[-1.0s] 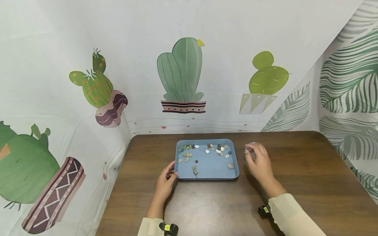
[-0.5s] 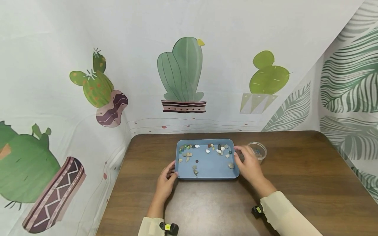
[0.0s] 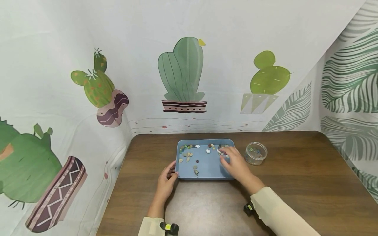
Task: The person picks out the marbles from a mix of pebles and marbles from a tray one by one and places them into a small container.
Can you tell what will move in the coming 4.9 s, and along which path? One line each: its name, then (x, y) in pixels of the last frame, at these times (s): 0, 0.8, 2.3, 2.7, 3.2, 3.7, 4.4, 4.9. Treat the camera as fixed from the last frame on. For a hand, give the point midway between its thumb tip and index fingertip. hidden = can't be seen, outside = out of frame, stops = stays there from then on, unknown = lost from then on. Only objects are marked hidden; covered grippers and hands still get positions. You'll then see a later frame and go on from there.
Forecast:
green glass marble: (189, 147) (189, 147) (189, 147) (189, 147) (189, 147) (191, 149) (194, 149) (197, 150)
right hand: (221, 154) (205, 155) (191, 150) (191, 151) (190, 151) (192, 152) (195, 152) (197, 152)

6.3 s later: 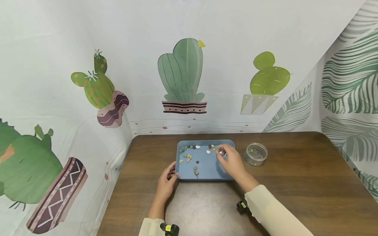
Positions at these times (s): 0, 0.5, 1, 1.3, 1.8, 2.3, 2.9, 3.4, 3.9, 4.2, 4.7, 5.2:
green glass marble: (217, 150) (231, 150) (244, 150) (249, 150) (257, 151) hidden hidden hidden hidden hidden hidden hidden
right hand: (218, 151) (233, 151) (246, 151) (252, 150) (259, 151) (258, 150) (255, 150) (246, 150) (234, 153) (228, 154) (217, 156) (205, 157)

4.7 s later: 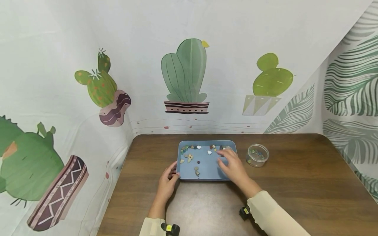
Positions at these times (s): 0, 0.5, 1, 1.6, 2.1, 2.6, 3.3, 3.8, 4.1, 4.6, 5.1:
right hand: (219, 156) (206, 157) (197, 158) (188, 158) (184, 156) (183, 155) (184, 154) (184, 156) (184, 155) (185, 155) (189, 157)

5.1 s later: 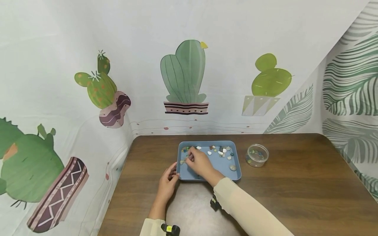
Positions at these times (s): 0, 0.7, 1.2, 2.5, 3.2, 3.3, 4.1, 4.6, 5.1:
yellow-green glass marble: (188, 154) (197, 155) (207, 155) (244, 152) (256, 151) (257, 151) hidden hidden hidden
right hand: (189, 158) (199, 157) (209, 157) (248, 151) (260, 151) (261, 150) (261, 150) (252, 151) (241, 153)

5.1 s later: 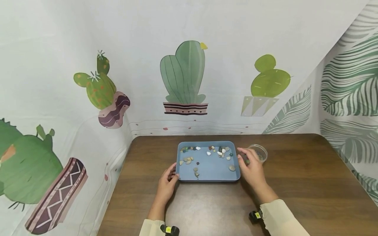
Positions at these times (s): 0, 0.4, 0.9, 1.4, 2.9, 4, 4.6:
right hand: (241, 153) (231, 155) (217, 157) (206, 157) (189, 153) stops

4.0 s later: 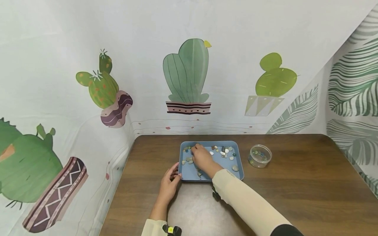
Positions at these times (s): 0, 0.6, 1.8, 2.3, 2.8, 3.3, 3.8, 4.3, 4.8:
green glass marble: (193, 149) (193, 151) (210, 150) (220, 152) (241, 151) (256, 153) (261, 154) hidden hidden
right hand: (193, 155) (194, 154) (210, 151) (222, 153) (243, 152) (259, 153) (264, 155) (264, 153) (259, 154)

